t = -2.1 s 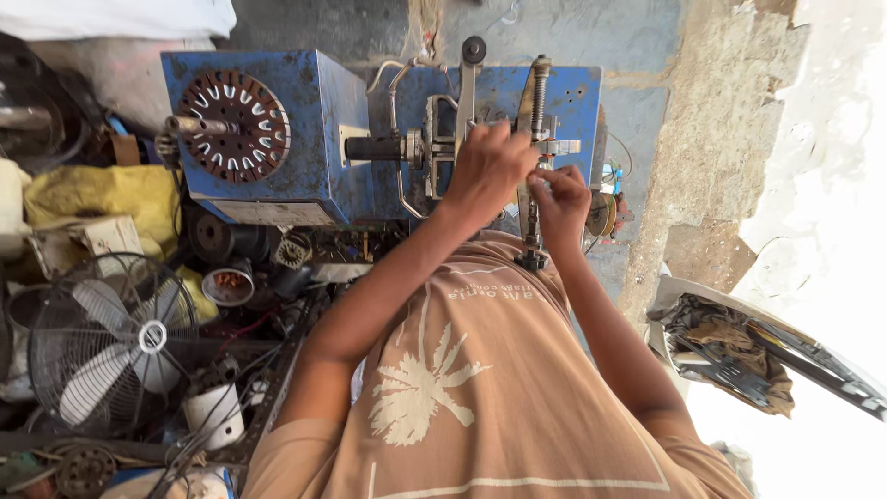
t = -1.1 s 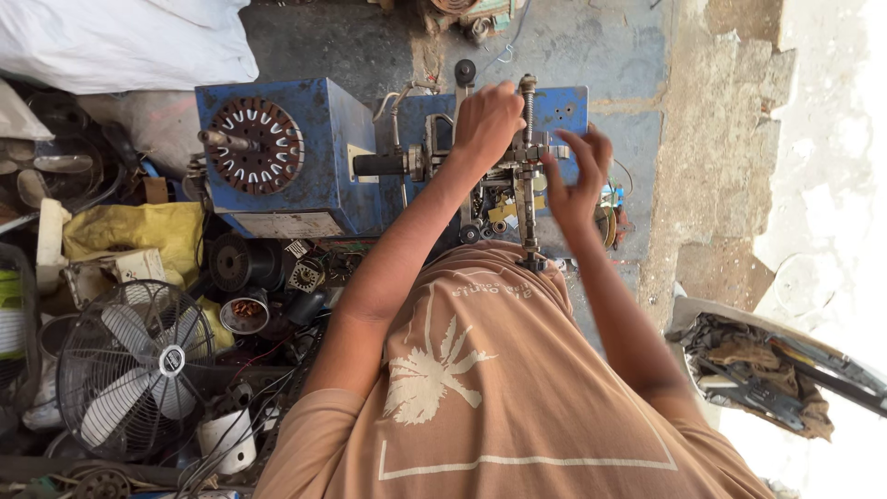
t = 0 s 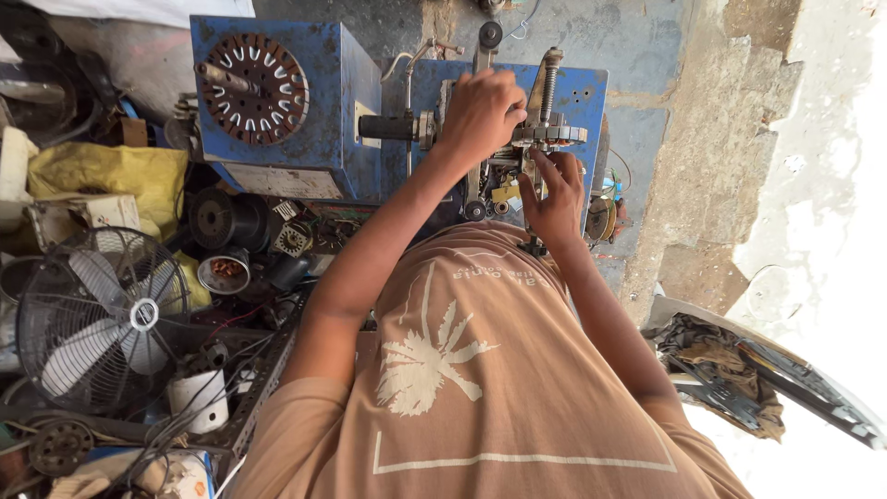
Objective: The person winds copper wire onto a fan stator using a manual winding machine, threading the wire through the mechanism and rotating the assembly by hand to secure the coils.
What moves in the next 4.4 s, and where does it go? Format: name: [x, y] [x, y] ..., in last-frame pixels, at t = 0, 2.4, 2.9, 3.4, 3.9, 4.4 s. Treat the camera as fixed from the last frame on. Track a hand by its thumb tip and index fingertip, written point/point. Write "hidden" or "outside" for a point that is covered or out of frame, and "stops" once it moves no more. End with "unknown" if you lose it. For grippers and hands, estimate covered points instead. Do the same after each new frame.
round metal fan stator with copper windings: [549, 134] [536, 154] [525, 161] [556, 165] stops
left hand: [520, 116]/[511, 118] [522, 76]/[526, 70] [526, 85]/[524, 82] [559, 151]/[556, 120] [552, 171]/[548, 147] [550, 170]/[547, 146]
right hand: [524, 177]/[533, 149] [562, 140]/[556, 131] [553, 153]/[557, 132] [536, 276]/[545, 267] [535, 274]/[536, 266] [540, 267]/[527, 265]

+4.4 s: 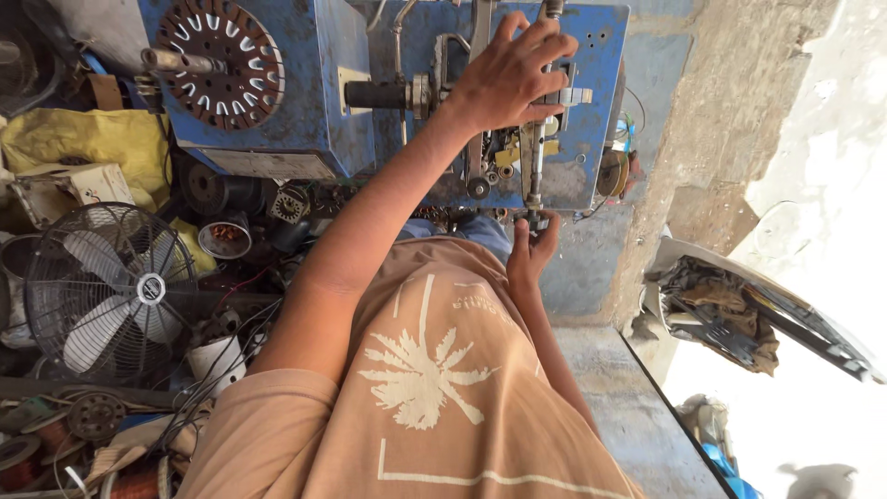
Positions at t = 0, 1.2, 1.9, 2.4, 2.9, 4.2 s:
round metal fan stator with copper windings: [560, 97] [540, 102] [534, 101] [533, 99] [563, 91] [521, 105]
left hand: [554, 110]/[552, 81] [543, 17]/[548, 25] [546, 3]/outside [558, 1]/outside outside [534, 28]/[548, 4]
right hand: [542, 222]/[527, 218] [573, 95]/[552, 92] [564, 92]/[540, 88] [563, 88]/[538, 83] [599, 40]/[571, 57] [582, 40]/[551, 49]

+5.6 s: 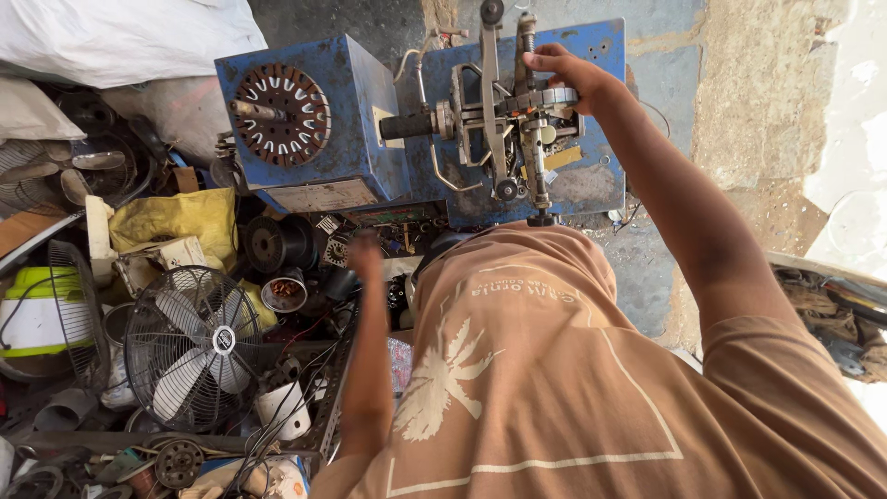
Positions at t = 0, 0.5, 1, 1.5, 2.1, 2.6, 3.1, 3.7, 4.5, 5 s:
round metal fan stator with copper windings: [538, 100] [530, 97] [530, 95] [525, 93] [532, 106] [530, 112] [531, 116] [541, 120] [539, 120] [535, 114]
left hand: [365, 220]/[364, 222] [428, 197]/[429, 193] [431, 202]/[427, 192] [423, 208]/[426, 203] [227, 161]/[235, 150] [229, 137]/[234, 128] [226, 139]/[234, 132] [218, 160]/[218, 147] [216, 155]/[222, 146] [216, 152]/[210, 144]
right hand: [526, 63]/[533, 50] [516, 71]/[529, 51] [517, 70]/[529, 49] [510, 68]/[518, 48] [519, 80]/[526, 65] [519, 79]/[529, 62] [518, 83]/[528, 66] [532, 78]/[537, 55] [529, 78]/[535, 53] [525, 75]/[530, 52]

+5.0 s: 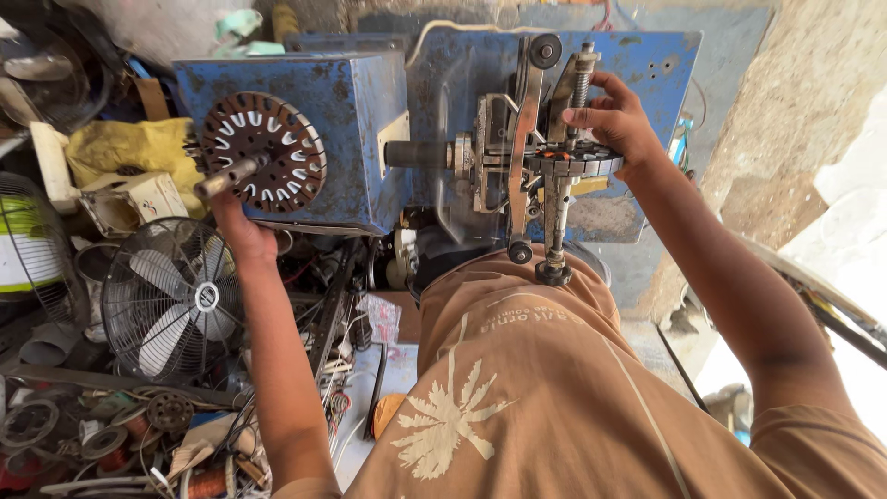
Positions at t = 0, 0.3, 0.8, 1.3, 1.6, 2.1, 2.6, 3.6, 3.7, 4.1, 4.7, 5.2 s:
round metal fan stator with copper windings: [575, 161] [573, 159] [567, 144] [566, 140] [566, 138] [564, 132] [566, 127] [563, 126] [563, 124] [562, 130] [558, 142] [556, 143]
left hand: [224, 190]/[219, 171] [236, 188]/[234, 161] [229, 174]/[236, 154] [227, 163]/[239, 151] [227, 161]/[242, 156] [223, 158]/[237, 146] [230, 156]/[238, 141] [219, 154]/[230, 133] [218, 156]/[228, 134] [227, 156]/[222, 149] [232, 161]/[248, 154] [234, 170]/[251, 163]
right hand: [568, 119]/[578, 82] [566, 118]/[575, 88] [557, 108]/[568, 82] [557, 105]/[562, 81] [557, 106]/[562, 82] [556, 99]/[563, 74] [557, 93]/[566, 75] [556, 88]/[564, 71] [555, 87]/[563, 70] [549, 98]/[561, 74] [551, 110]/[555, 97] [549, 109]/[552, 95]

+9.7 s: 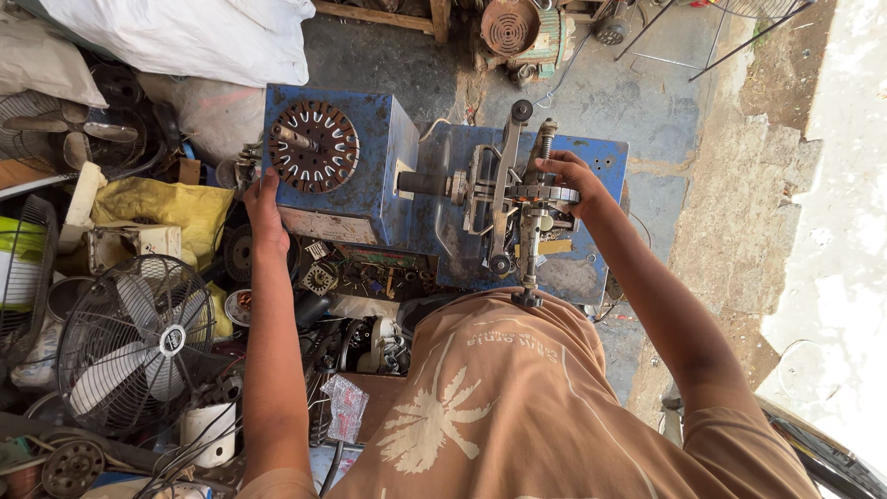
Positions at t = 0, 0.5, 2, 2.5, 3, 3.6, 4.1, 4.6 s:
round metal fan stator with copper windings: [545, 193] [548, 195] [548, 204] [552, 208] [575, 211] [584, 207] stops
left hand: [270, 174]/[282, 174] [272, 171]/[283, 175] [276, 181]/[287, 176] [322, 206]/[308, 203] [582, 179]/[588, 172] [569, 174]/[559, 181] [583, 181]/[577, 185] [585, 183]/[581, 186]
right hand: [539, 162]/[544, 155] [544, 166]/[548, 160] [546, 175]/[550, 168] [529, 226]/[571, 196] [584, 224]/[605, 199] [614, 213]/[606, 197] [587, 219]/[583, 222] [589, 222]/[587, 225]

